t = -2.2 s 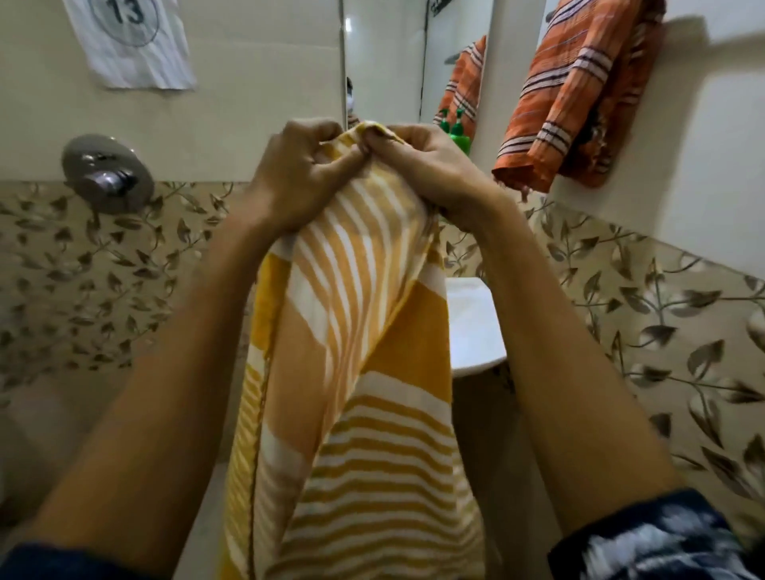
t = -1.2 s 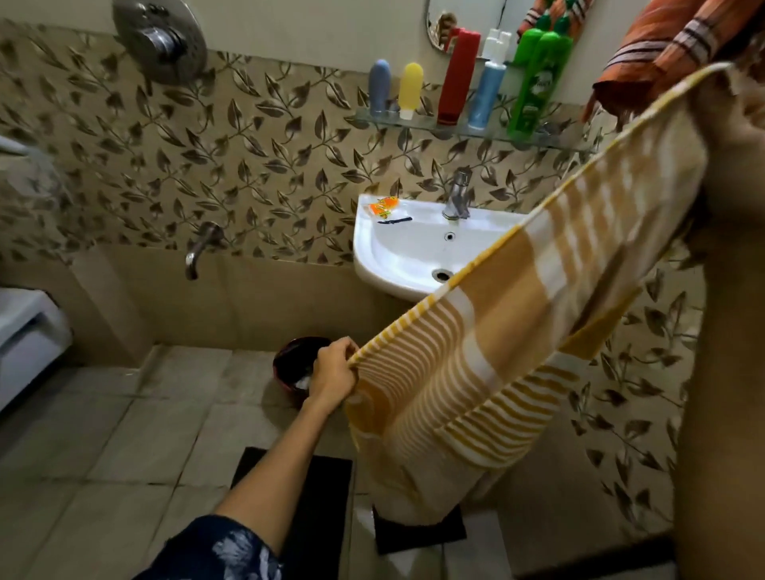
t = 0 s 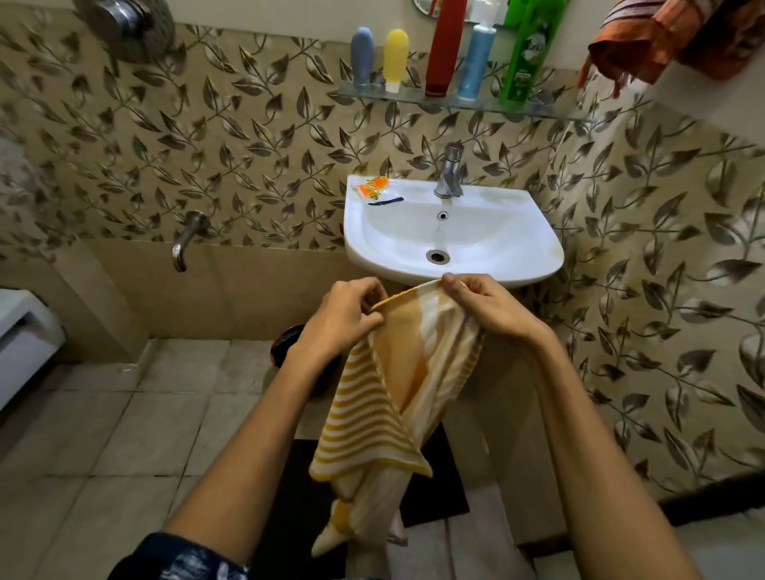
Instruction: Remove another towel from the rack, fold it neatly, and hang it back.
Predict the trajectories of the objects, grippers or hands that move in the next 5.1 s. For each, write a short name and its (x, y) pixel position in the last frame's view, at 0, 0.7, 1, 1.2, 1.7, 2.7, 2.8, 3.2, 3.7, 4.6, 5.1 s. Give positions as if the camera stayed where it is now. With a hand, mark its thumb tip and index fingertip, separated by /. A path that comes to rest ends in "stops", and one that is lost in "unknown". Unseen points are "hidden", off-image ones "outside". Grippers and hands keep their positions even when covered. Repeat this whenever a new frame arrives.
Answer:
yellow and white striped towel: (388, 401) (462, 371) (445, 379) (431, 409) (400, 444) (377, 448) (375, 452) (374, 463) (372, 443) (363, 437) (368, 457)
left hand: (377, 316)/(387, 307) (319, 339)/(337, 329) (325, 350)/(343, 311) (351, 326)/(370, 300) (422, 342)/(421, 352) (397, 362)/(404, 331) (402, 364)/(397, 352) (407, 344)/(390, 346) (391, 368)/(402, 304) (352, 321)/(347, 303) (396, 356)/(381, 357)
right hand: (440, 273)/(442, 311) (618, 201)/(593, 225) (570, 253)/(554, 274) (487, 331)/(488, 344) (414, 341)/(415, 352) (386, 345)/(395, 369) (383, 345)/(390, 367) (407, 374)/(397, 352) (400, 360)/(404, 378) (409, 369)/(409, 385) (391, 354)/(390, 371)

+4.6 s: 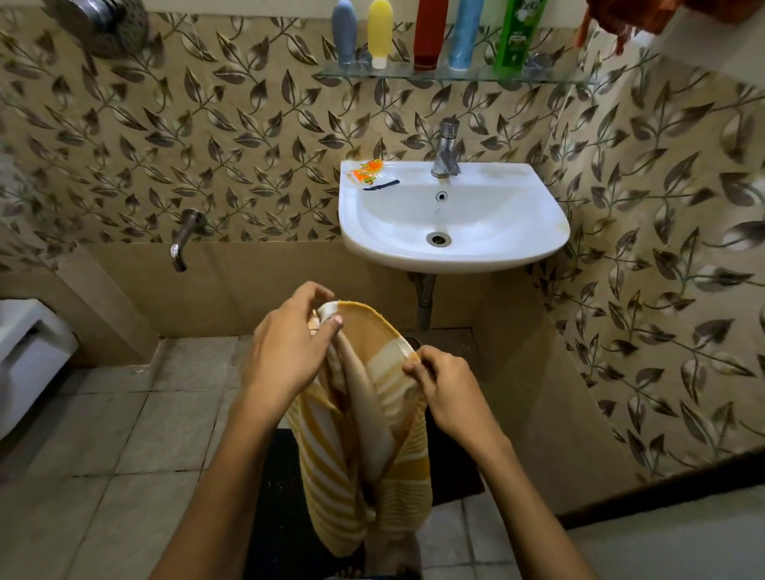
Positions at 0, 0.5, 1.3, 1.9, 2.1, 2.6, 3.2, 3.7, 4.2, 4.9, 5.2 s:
yellow and white striped towel: (362, 431) (365, 453) (379, 461) (375, 439) (370, 429) (380, 483) (382, 473) (371, 456) (383, 452) (394, 486) (395, 485)
left hand: (343, 313)/(337, 294) (390, 347)/(374, 349) (403, 382)/(418, 332) (377, 321)/(370, 333) (358, 323)/(358, 313) (404, 378)/(391, 389) (380, 374)/(383, 317) (385, 354)/(391, 357) (393, 359)/(391, 340) (401, 374)/(412, 373) (426, 407)/(420, 389)
right hand: (407, 358)/(408, 375) (385, 345)/(385, 362) (384, 353)/(390, 365) (433, 386)/(428, 378) (429, 374)/(425, 385) (391, 387)/(389, 384) (415, 390)/(420, 398) (440, 391)/(427, 367) (413, 366)/(410, 386) (405, 402)/(397, 360) (398, 414)/(392, 370)

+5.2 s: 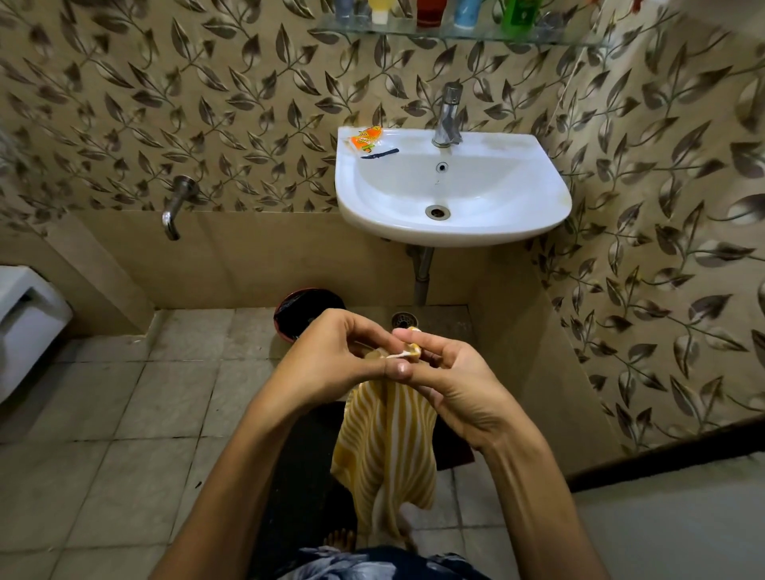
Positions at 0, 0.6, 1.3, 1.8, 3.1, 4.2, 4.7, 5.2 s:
yellow and white striped towel: (385, 445) (362, 431) (322, 401) (331, 378) (377, 368) (325, 460) (288, 429) (340, 421)
left hand: (418, 369)/(412, 353) (348, 340)/(378, 331) (225, 289)/(260, 268) (234, 266)/(275, 251) (355, 237)/(379, 250) unknown
right hand: (390, 376)/(385, 336) (374, 428)/(369, 417) (426, 451)/(437, 429) (433, 483)/(432, 460) (381, 309)/(383, 311) (346, 428)/(357, 421) (348, 417)/(356, 435) (336, 327)/(343, 354)

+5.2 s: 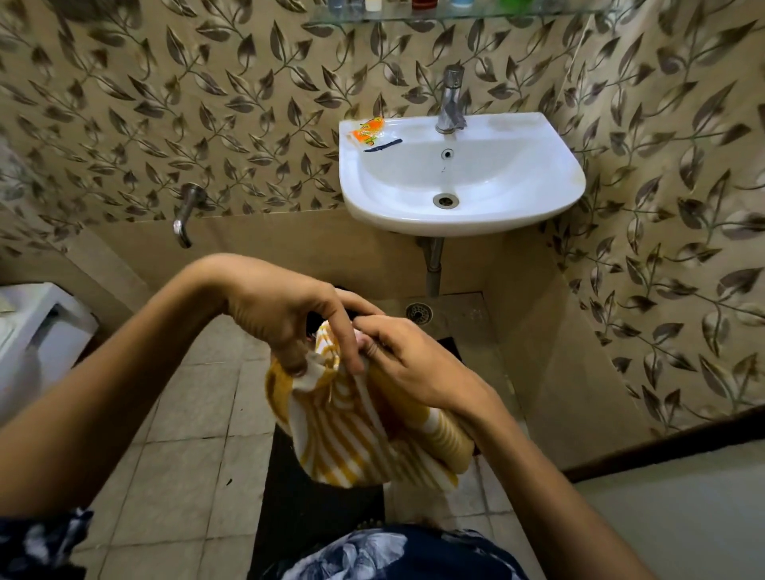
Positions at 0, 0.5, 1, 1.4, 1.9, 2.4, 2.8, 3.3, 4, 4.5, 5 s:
yellow and white striped towel: (359, 425) (379, 397) (368, 411) (392, 421) (369, 398) (394, 410) (390, 394) (389, 413) (409, 418) (398, 428) (408, 405)
left hand: (304, 381)/(368, 373) (312, 344)/(372, 326) (317, 359)/(374, 361) (332, 372)/(383, 370) (304, 344)/(355, 330) (361, 367)/(413, 352) (329, 344)/(376, 327) (375, 380)/(436, 363) (411, 343)/(414, 269) (397, 340)/(396, 260) (413, 334)/(402, 325)
right hand: (348, 330)/(358, 357) (403, 368)/(416, 372) (377, 351)/(382, 371) (380, 351)/(389, 361) (465, 349)/(451, 365) (433, 336)/(405, 350) (483, 336)/(455, 327) (435, 330)/(411, 336) (415, 336)/(402, 324) (391, 358)/(390, 327) (442, 289)/(431, 295)

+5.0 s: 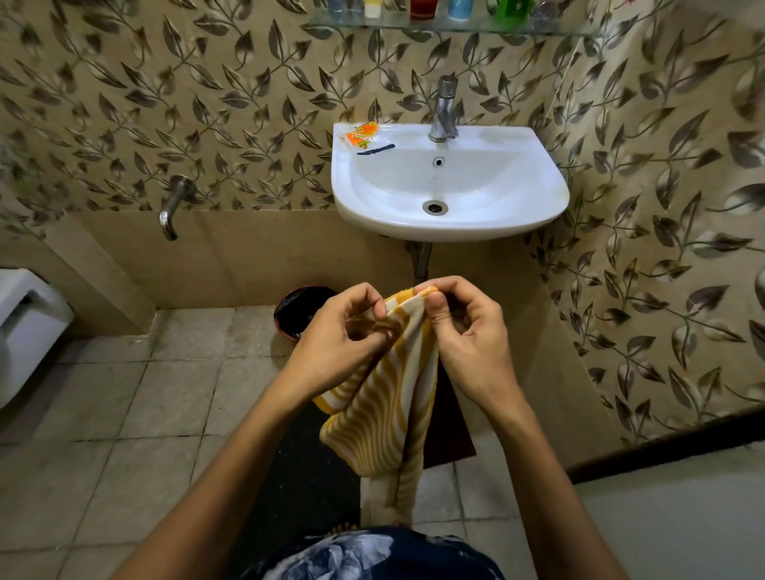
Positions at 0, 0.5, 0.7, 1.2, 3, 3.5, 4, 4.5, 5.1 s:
yellow and white striped towel: (385, 401) (427, 367) (442, 348) (458, 317) (415, 345) (359, 391) (376, 404) (432, 359) (404, 271)
left hand: (394, 332)/(384, 323) (402, 326)/(401, 310) (396, 333)/(395, 325) (349, 306)/(337, 314) (347, 371)/(363, 272) (381, 338)/(327, 278) (383, 345)/(325, 286) (336, 279)/(345, 270) (352, 168)/(371, 159)
right hand: (424, 288)/(413, 293) (487, 225)/(472, 227) (532, 192)/(516, 190) (623, 182)/(603, 183) (498, 215)/(486, 215) (427, 303)/(420, 297) (382, 341)/(377, 304) (476, 250)/(462, 221) (497, 194)/(489, 164)

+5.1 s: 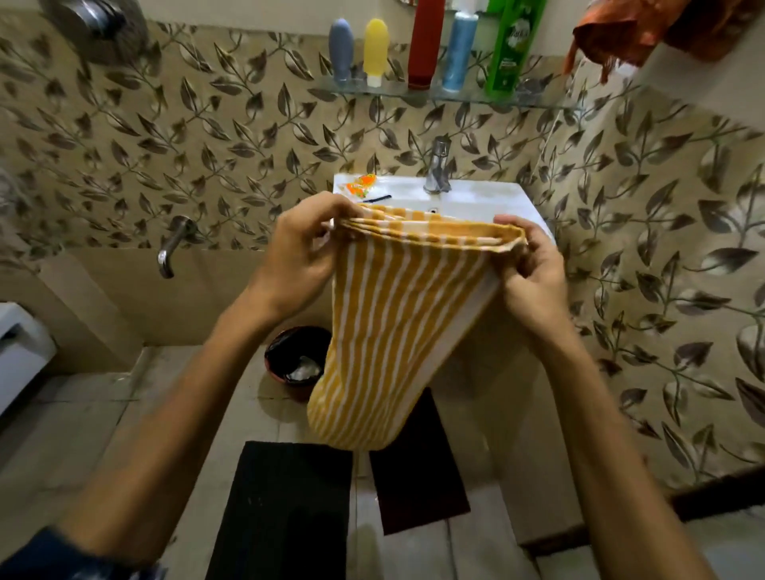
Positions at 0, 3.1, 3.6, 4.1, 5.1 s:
yellow and white striped towel: (400, 323) outside outside outside outside
left hand: (353, 227)/(371, 219) outside outside outside outside
right hand: (489, 251)/(481, 224) outside unknown

